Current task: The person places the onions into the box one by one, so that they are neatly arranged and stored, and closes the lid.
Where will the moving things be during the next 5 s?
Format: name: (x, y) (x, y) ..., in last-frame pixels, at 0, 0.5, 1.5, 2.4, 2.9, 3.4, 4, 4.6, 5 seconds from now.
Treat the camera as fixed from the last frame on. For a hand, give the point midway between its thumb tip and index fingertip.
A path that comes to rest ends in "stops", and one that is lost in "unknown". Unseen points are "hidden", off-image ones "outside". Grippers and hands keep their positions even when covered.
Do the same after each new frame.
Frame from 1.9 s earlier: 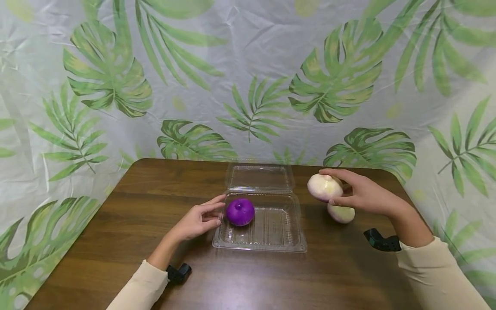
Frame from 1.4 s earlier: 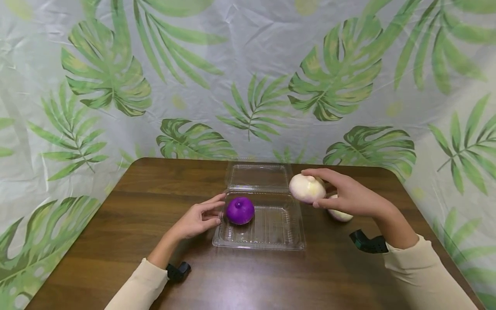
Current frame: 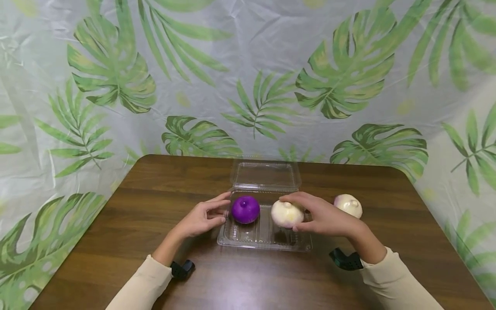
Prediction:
white onion: (287, 214) (283, 219) (272, 228) (268, 231) stops
right hand: (289, 213) (284, 217) (275, 226) (272, 227) (275, 223) (304, 202) (339, 188) (355, 191) (351, 202)

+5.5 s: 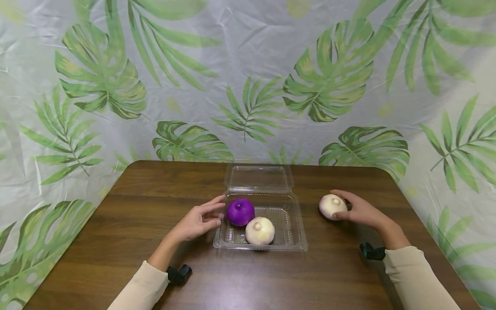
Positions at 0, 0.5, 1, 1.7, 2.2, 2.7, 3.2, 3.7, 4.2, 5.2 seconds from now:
white onion: (333, 208) (332, 207) (332, 206) (332, 205) (333, 203) (334, 196) (329, 189) (319, 184) (304, 180) (282, 193)
right hand: (333, 202) (332, 202) (332, 202) (331, 202) (333, 200) (335, 194) (330, 187) (321, 183) (305, 181) (285, 191)

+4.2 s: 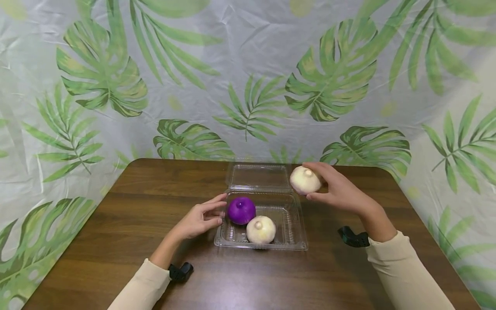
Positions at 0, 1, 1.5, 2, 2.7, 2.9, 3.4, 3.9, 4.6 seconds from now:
white onion: (305, 180) (284, 192) (285, 200) (283, 204) (281, 212) stops
right hand: (307, 180) (287, 191) (288, 198) (284, 204) (282, 211) (282, 212) (282, 212) (283, 211) (313, 194)

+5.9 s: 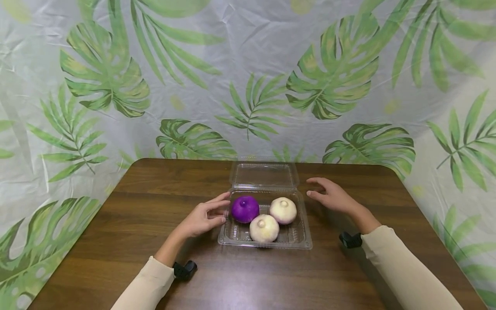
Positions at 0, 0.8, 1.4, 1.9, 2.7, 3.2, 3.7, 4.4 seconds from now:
right hand: (309, 186) (304, 172) (303, 170) (297, 170) (298, 164) (301, 163) (303, 162) (304, 160)

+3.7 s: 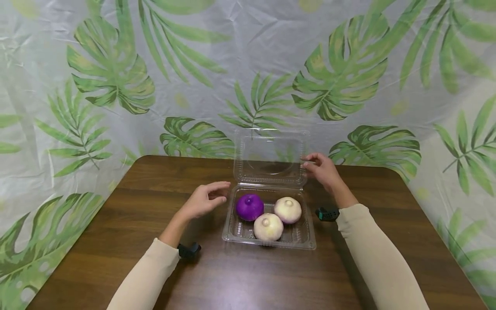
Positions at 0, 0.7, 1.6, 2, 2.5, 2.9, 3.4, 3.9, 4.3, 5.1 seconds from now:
clear plastic clamshell box: (270, 207) (271, 205) (272, 203) (273, 202) (274, 202) (275, 202) (277, 205) (279, 202) (277, 200) (278, 195)
left hand: (232, 192) (238, 155) (241, 153) (242, 153) (243, 156) (244, 160) (245, 157) (245, 150) stops
right hand: (307, 162) (308, 161) (310, 156) (311, 156) (316, 158) (320, 154) (323, 152) stops

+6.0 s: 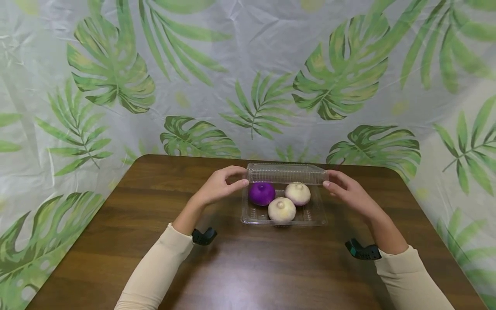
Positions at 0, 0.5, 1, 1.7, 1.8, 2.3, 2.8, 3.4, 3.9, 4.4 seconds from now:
left hand: (251, 177) (249, 191) (248, 200) (246, 209) (247, 214) stops
right hand: (327, 176) (324, 194) (322, 203) (322, 208) (323, 210) (317, 224) (316, 224) (316, 223) stops

